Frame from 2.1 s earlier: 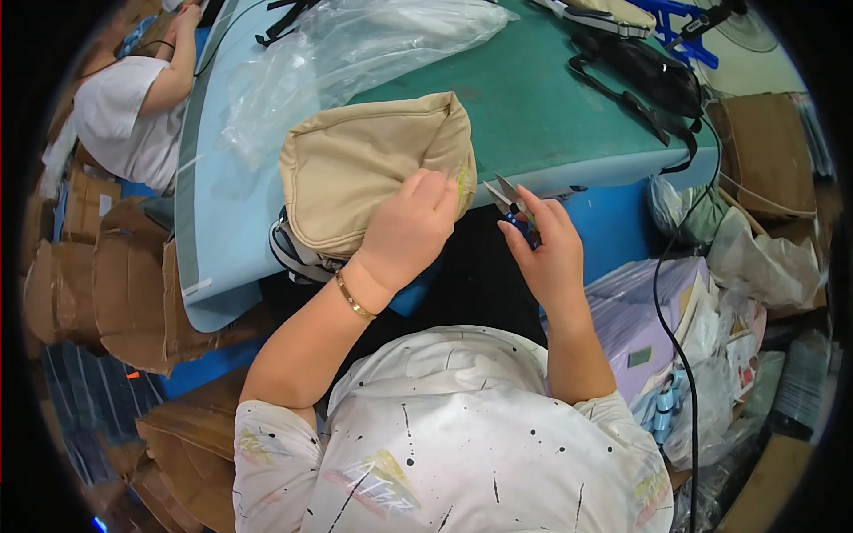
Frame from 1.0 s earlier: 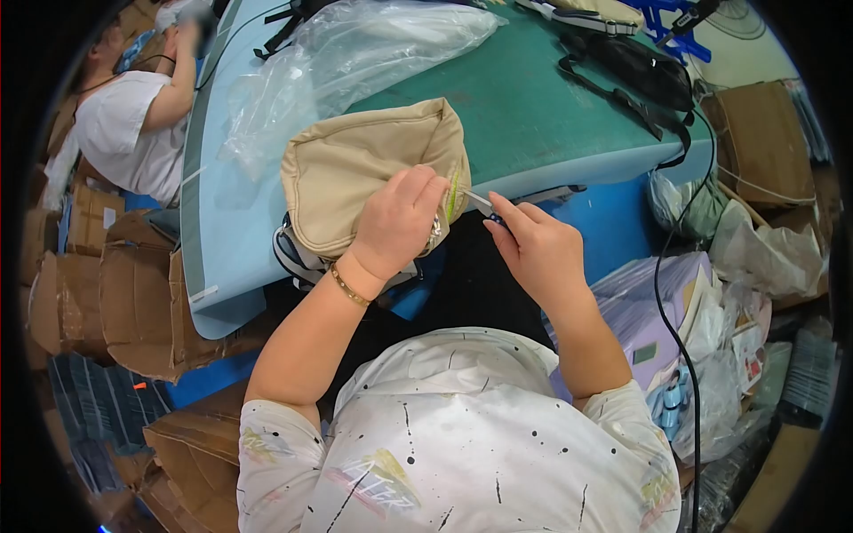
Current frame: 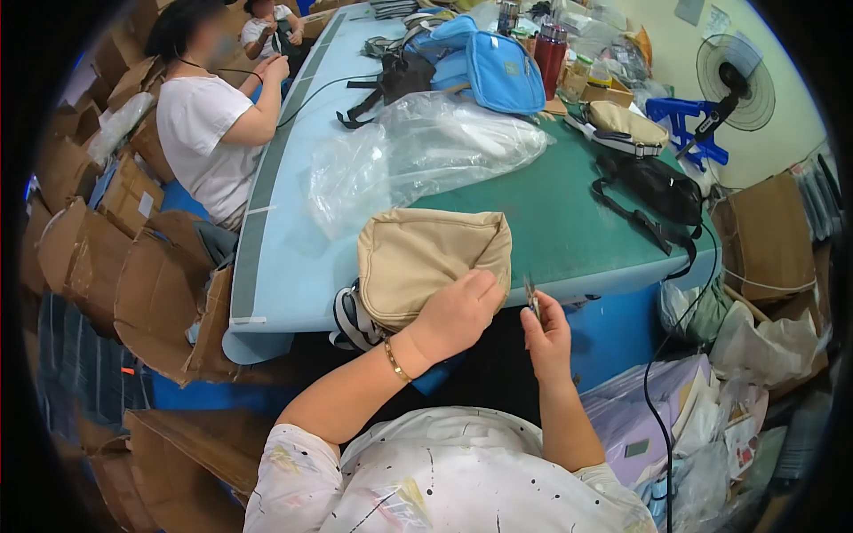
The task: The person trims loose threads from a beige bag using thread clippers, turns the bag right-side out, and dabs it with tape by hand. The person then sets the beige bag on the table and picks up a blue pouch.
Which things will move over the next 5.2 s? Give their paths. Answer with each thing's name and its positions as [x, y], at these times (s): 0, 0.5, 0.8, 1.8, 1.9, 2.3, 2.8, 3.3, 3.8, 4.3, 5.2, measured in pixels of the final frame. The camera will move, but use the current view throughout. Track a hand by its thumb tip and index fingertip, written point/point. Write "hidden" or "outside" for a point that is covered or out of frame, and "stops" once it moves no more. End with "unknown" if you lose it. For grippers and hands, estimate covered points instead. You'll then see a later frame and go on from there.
blue-handled thread clippers: [532, 298] [523, 281] [527, 292] [526, 300] [521, 300] [521, 306] [536, 306] [526, 287] [516, 280] [535, 286] [530, 293]
left hand: [489, 306]/[495, 296] [494, 323]/[488, 286] [495, 321]/[487, 281] [495, 324]/[485, 277] [492, 321]/[483, 277] [479, 309]/[477, 273] [486, 291]/[483, 267] [482, 289]/[496, 263] [484, 285]/[496, 263] [477, 283]/[492, 271] [491, 293]/[501, 278]
right hand: [523, 310]/[530, 291] [520, 298]/[533, 273] [526, 304]/[536, 272] [536, 309]/[537, 295] [532, 311]/[533, 297] [528, 314]/[530, 301] [534, 319]/[540, 298] [504, 295]/[522, 286] [498, 283]/[512, 271] [511, 291]/[521, 284] [506, 293]/[523, 286]

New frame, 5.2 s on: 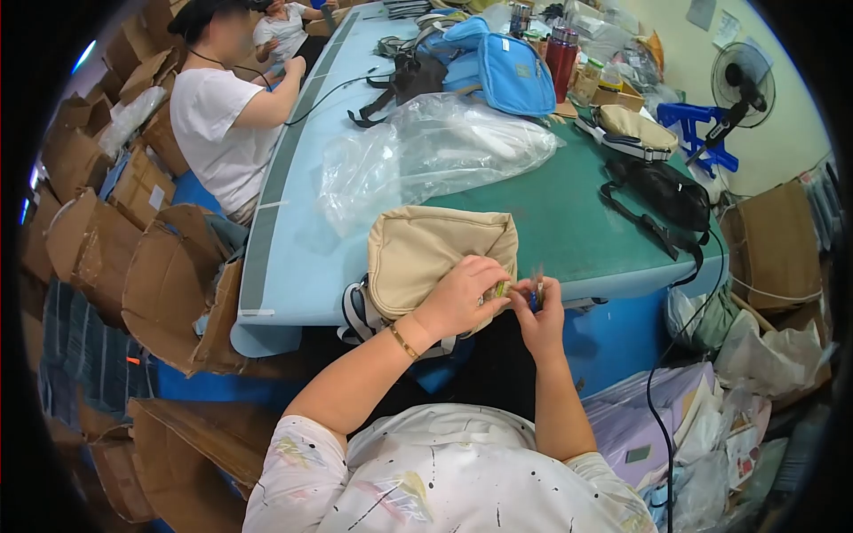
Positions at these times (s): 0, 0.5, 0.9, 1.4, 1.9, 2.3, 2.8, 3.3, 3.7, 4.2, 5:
blue-handled thread clippers: [536, 293] [544, 289] [537, 299] [540, 290] [533, 293] [540, 296] [517, 313] [527, 312] [520, 310] [519, 318] [538, 314]
left hand: [497, 292]/[507, 277] [494, 295]/[509, 283] [493, 288]/[505, 275] [497, 290]/[508, 275] [500, 294]/[511, 284] [502, 287]/[500, 283] [507, 282]/[502, 279] [507, 279]/[501, 274] [510, 320]/[503, 313] [476, 342]/[460, 326] [473, 336]/[481, 325]
right hand: [512, 293]/[529, 286] [517, 293]/[532, 287] [512, 303]/[529, 289] [516, 289]/[537, 282] [510, 294]/[531, 284] [522, 303]/[537, 288] [513, 324]/[526, 304] [524, 321]/[532, 308] [509, 314]/[503, 311] [511, 317]/[502, 313] [514, 310]/[526, 304]

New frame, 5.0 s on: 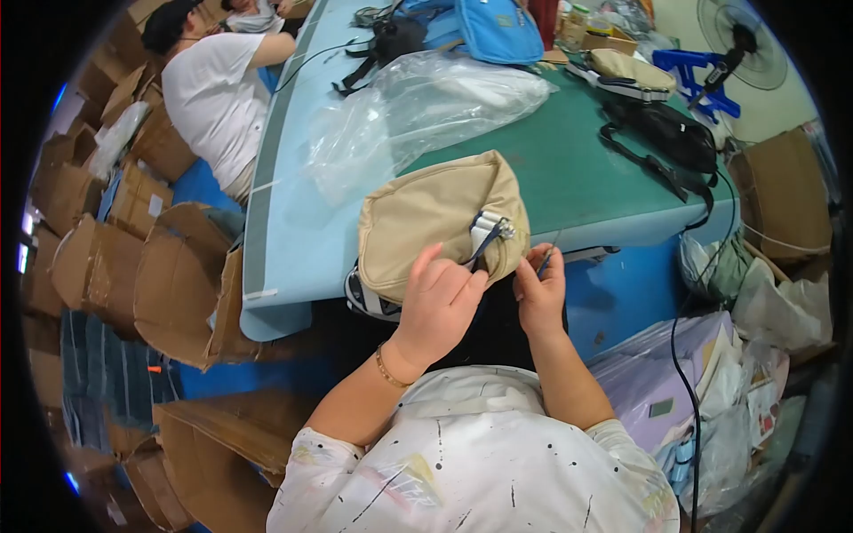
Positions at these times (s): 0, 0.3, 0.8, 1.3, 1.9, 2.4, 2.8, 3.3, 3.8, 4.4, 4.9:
beige fabric bag: [440, 227] [438, 236] [442, 240] [443, 239] [472, 239] [484, 253] [489, 276] [491, 277] [497, 277] [500, 282] [511, 282]
blue-handled thread clippers: [545, 261] [537, 272] [538, 269] [545, 274] [577, 265] [589, 257] hidden hidden hidden hidden hidden
left hand: [478, 289]/[484, 276] [483, 298]/[485, 287] [490, 302]/[489, 289] [496, 307]/[497, 288] [531, 319]/[532, 307] [401, 241]/[394, 246] [398, 251]/[405, 257] [399, 261]/[409, 268] [414, 272]/[417, 290] [418, 277]/[428, 295] [443, 300]/[437, 312]
right hand: [519, 259]/[532, 252] [516, 269]/[523, 266] [516, 273]/[523, 268] [519, 282]/[531, 269] [551, 274]/[551, 265] [570, 260]/[559, 247] [569, 258]/[551, 245] [571, 264]/[554, 250] stops

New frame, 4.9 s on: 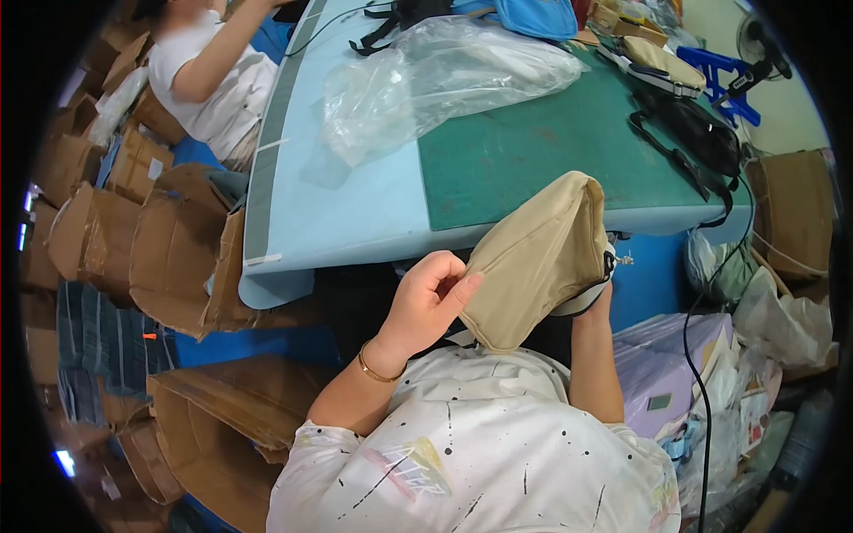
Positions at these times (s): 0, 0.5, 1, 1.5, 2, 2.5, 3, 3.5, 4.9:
beige fabric bag: [536, 261] [538, 267] [512, 275] [491, 293] [472, 313] [494, 312] [499, 307] [514, 323] [520, 295]
blue-handled thread clippers: hidden [620, 257] [597, 259] [580, 265] [561, 271] [583, 274] [572, 285] [555, 287] [600, 279]
left hand: [470, 276]/[462, 287] [468, 271]/[467, 289] [456, 263]/[463, 270] [434, 250]/[453, 269] [413, 244]/[422, 265] [442, 297]/[439, 282] [460, 294]/[457, 282] [516, 316]/[510, 318] [492, 289]/[486, 297]
right hand: [598, 248]/[583, 232] [606, 256]/[598, 250] [578, 256]/[593, 241] [556, 271]/[569, 248] [544, 291]/[552, 281] [563, 291]/[572, 283] [554, 298]/[565, 285] [536, 307]/[546, 294] [583, 286]/[586, 282]

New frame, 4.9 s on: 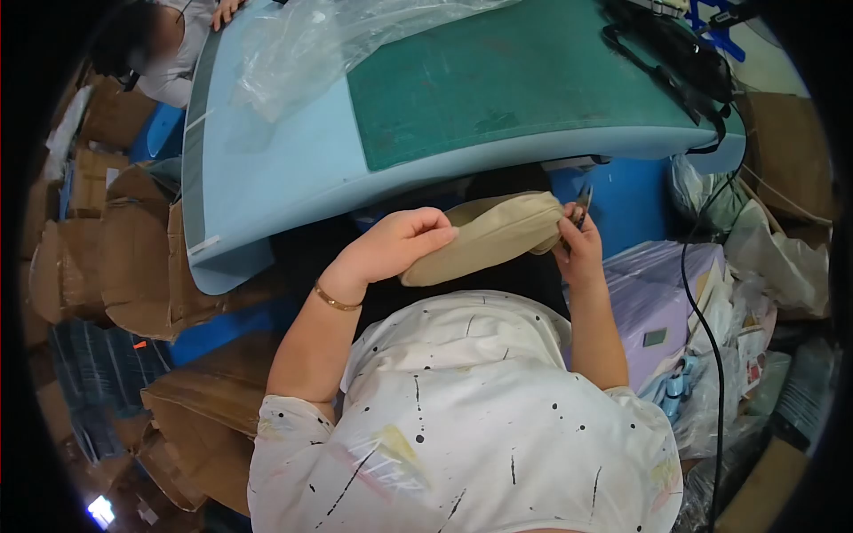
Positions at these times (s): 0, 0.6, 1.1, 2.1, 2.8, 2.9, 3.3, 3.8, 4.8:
beige fabric bag: [486, 235] [498, 231] [516, 239] [526, 227] [519, 228] [519, 227] [520, 227] [484, 224] [425, 253]
blue-handled thread clippers: [581, 209] [599, 207] [609, 224] [608, 211] [608, 206] [608, 208] [606, 205] [628, 155] [588, 74]
left hand: [451, 233]/[446, 242] [445, 201]/[455, 212] [468, 214]/[476, 221] [485, 206]/[488, 211] [466, 193]/[478, 212] [467, 191]/[478, 210] [475, 196]/[481, 215] [419, 181]/[440, 195] [396, 206]/[406, 230]
right hand: [562, 218]/[565, 213] [580, 211]/[585, 213] [591, 227]/[597, 228] [592, 210]/[598, 216] [589, 209]/[595, 214] [589, 208]/[595, 213] [588, 209]/[594, 211] [609, 156]/[615, 142] [457, 217]/[463, 215]

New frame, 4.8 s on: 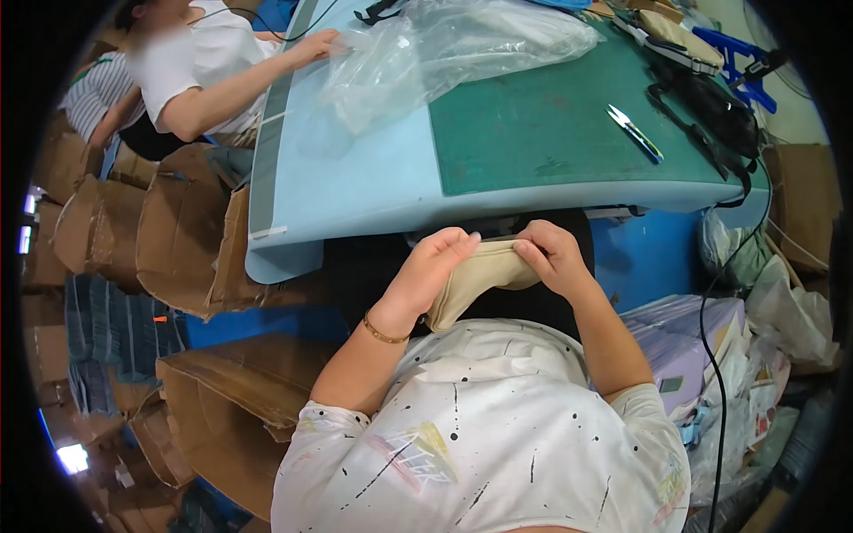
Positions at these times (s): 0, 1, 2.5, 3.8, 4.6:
beige fabric bag: [485, 273] [472, 274] [482, 195] [479, 191] [481, 201]
clear plastic bag: [446, 51] [446, 51] [441, 39] [505, 46] [501, 28]
left hand: [468, 229]/[473, 250] [464, 295]/[462, 273] [433, 138]/[426, 142] stops
right hand: [515, 246]/[519, 245] [507, 251]/[512, 266] outside [546, 45]/[532, 30] [503, 37]/[503, 24]

